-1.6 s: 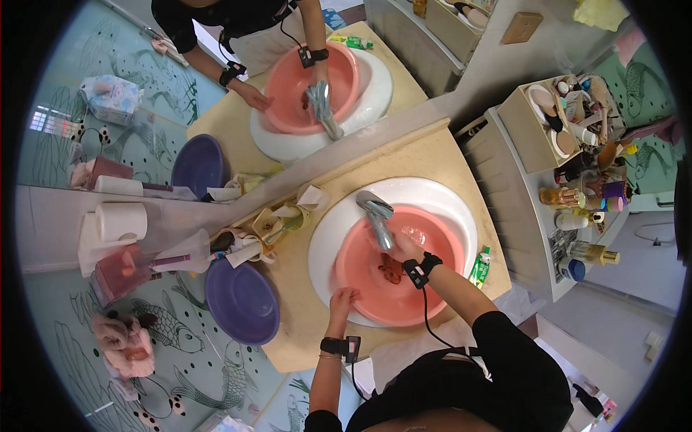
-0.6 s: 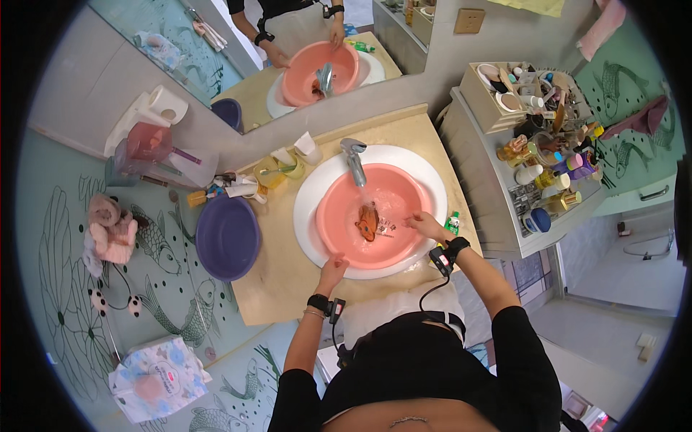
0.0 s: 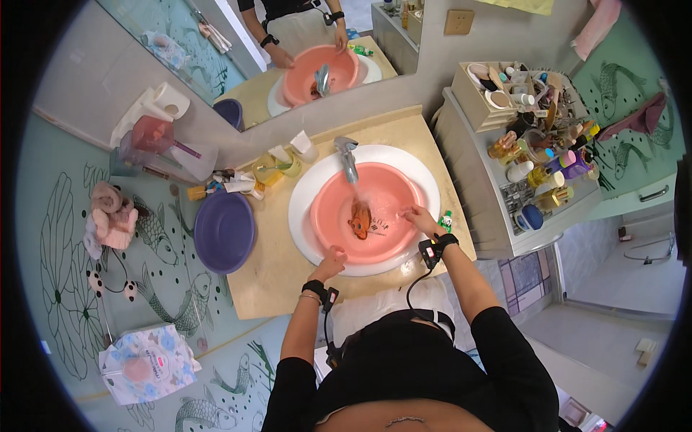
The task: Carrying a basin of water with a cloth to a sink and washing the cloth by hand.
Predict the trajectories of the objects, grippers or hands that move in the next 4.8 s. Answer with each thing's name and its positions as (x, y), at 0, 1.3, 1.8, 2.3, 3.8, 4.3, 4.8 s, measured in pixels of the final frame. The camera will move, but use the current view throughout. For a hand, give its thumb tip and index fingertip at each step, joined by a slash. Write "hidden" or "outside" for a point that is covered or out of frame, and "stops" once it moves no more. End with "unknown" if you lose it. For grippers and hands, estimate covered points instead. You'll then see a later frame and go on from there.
left hand: (346, 258)/(342, 250) (369, 262)/(368, 259) (360, 261)/(360, 260) (354, 259)/(354, 260) stops
right hand: (405, 214)/(401, 210) (417, 224)/(414, 216) (408, 228)/(405, 223) (408, 227)/(403, 224) (403, 227)/(400, 225) stops

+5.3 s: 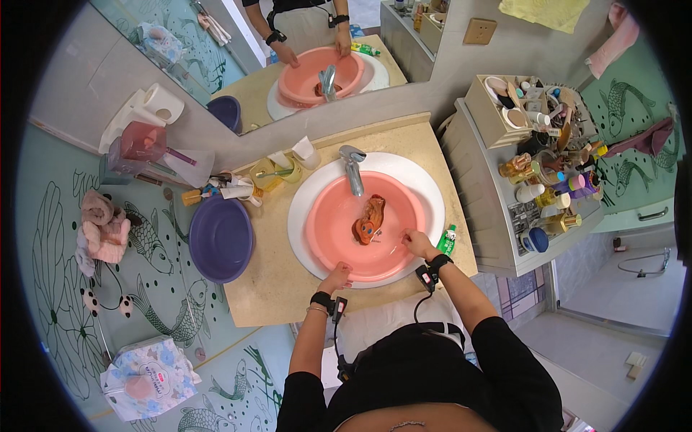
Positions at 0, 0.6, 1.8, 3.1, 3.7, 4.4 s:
small orange-brown cloth: (369, 220) (369, 220) (371, 222) (377, 227) (375, 233) (379, 224)
right hand: (404, 241)/(401, 237) (404, 241)/(401, 236) (369, 228)/(368, 213) (383, 241)/(374, 234) (372, 232)/(373, 225) (383, 233)/(386, 231)

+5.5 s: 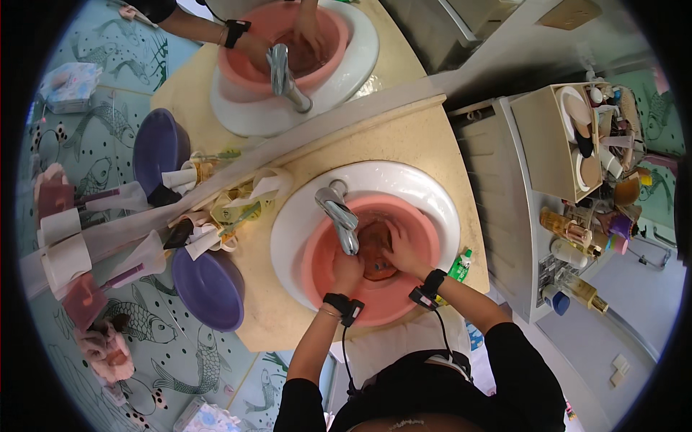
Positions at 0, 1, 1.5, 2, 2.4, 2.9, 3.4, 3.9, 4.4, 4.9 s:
small orange-brown cloth: (375, 252) (382, 258) (383, 267) (374, 285) (370, 296) (366, 300) (377, 298) (385, 307) (374, 281) (371, 278)
left hand: (355, 253)/(352, 247) (376, 260)/(373, 244) (387, 280)/(376, 254) (390, 303)/(360, 262) (391, 307)/(355, 268) (383, 311)/(364, 280) (380, 310)/(374, 290) (381, 305)/(387, 292) (372, 283)/(371, 272) (378, 284)/(370, 272)
right hand: (385, 249)/(388, 225) (385, 258)/(379, 240) (384, 279)/(381, 271) (377, 295)/(369, 278) (377, 309)/(364, 293) (374, 311)/(362, 294) (406, 265)/(392, 263) (386, 322)/(379, 314) (381, 298)/(374, 276) (378, 285)/(373, 277)

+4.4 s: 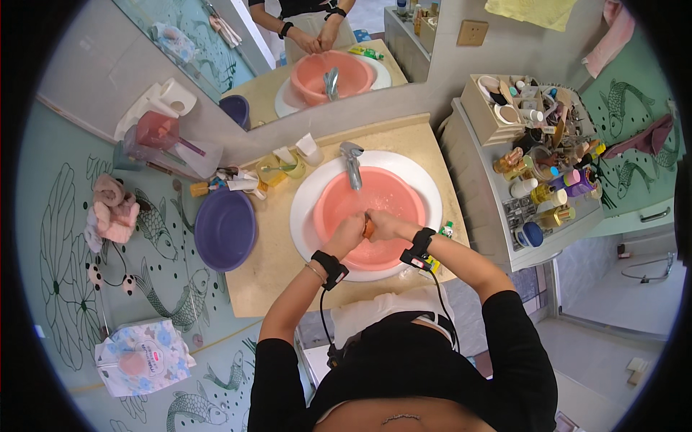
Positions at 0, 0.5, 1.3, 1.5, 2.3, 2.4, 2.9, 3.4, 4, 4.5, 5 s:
pink plastic basin: (369, 219) (369, 219) (369, 219) (369, 219) (369, 219) (369, 219) (369, 219) (367, 219) (360, 222) (354, 225) (348, 223)
small orange-brown cloth: (368, 227) (365, 224) (382, 230) (379, 240) (370, 236) (367, 238) (370, 238) (409, 215) (432, 215) stops
left hand: (365, 230)/(365, 221) (370, 232)/(365, 223) (370, 232)/(375, 219) (369, 234)/(373, 227) (366, 241)/(365, 237) (364, 242)/(362, 239) (366, 244)/(366, 240) (331, 235)/(313, 228) (329, 243)/(318, 245) (330, 246)/(319, 250) (335, 244)/(321, 249)
right hand: (372, 241)/(367, 223) (370, 230)/(367, 220) (378, 211)/(362, 235) (372, 232)/(367, 245) (372, 241)/(367, 222) (370, 242)/(365, 224) (376, 243)/(368, 225) (403, 230)/(401, 215) (421, 226)/(426, 214) stops

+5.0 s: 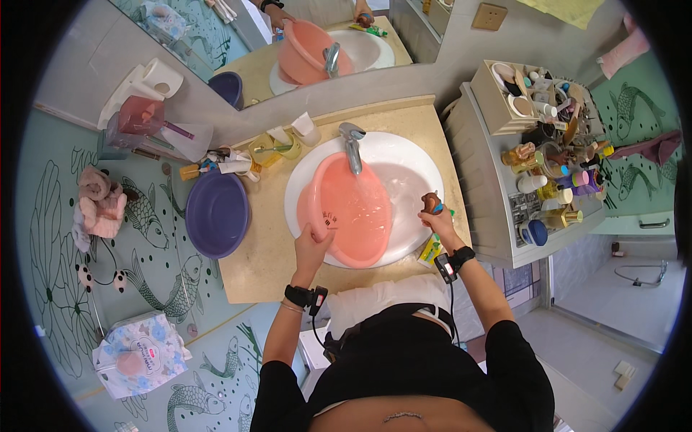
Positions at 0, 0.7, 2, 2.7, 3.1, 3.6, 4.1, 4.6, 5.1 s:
pink plastic basin: (346, 210) (319, 213) (308, 223) (283, 231) (285, 262) (286, 284) (294, 267) stops
small orange-brown cloth: (431, 203) (431, 203) (374, 144) (373, 159) (390, 192) (382, 197) (382, 189) (386, 185) (381, 201)
left hand: (332, 232)/(318, 237) (329, 239)/(316, 245) (320, 284)/(312, 288) (282, 275)/(272, 280) (255, 297)/(253, 305) (260, 312)/(257, 322) (264, 294)/(261, 304) (262, 286)/(258, 295) (258, 285)/(252, 293)
right hand: (420, 215)/(423, 204) (420, 214)/(424, 208) (363, 159)/(368, 136) (363, 173)/(373, 151) (380, 204)/(386, 191) (376, 212)/(377, 209) (375, 193)/(383, 201) (379, 189)/(386, 197) (369, 210)/(375, 203)

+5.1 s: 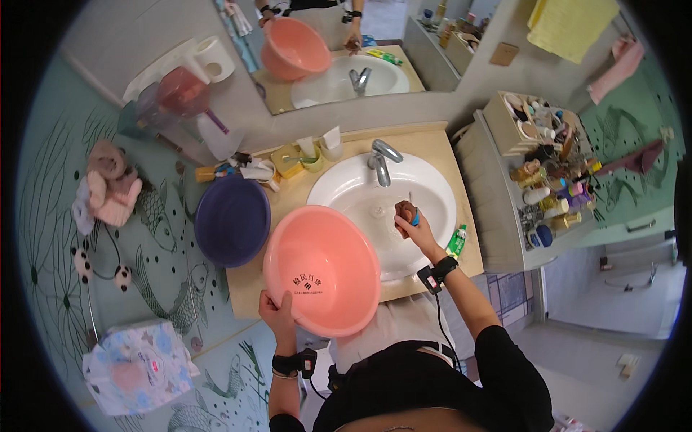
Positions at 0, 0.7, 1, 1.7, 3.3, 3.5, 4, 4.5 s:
pink plastic basin: (321, 270) (337, 221) (349, 211) (478, 322) (592, 298) (595, 290) (608, 256) (591, 220)
small orange-brown cloth: (407, 213) (425, 240) (440, 244) (509, 329) (580, 323) (584, 315) (602, 279) (589, 240)
left hand: (287, 292)/(280, 301) (351, 273)/(347, 276) (352, 268)/(348, 276) (439, 320)/(442, 301) (609, 262)/(605, 258) (610, 259)/(607, 255) (613, 240)/(612, 235) (594, 244)/(590, 242)
right hand: (397, 220)/(400, 215) (417, 251)/(426, 240) (431, 251)/(439, 244) (510, 328)/(514, 322) (589, 319)/(584, 318) (592, 309)/(588, 309) (608, 273)/(605, 273) (593, 230)/(590, 233)

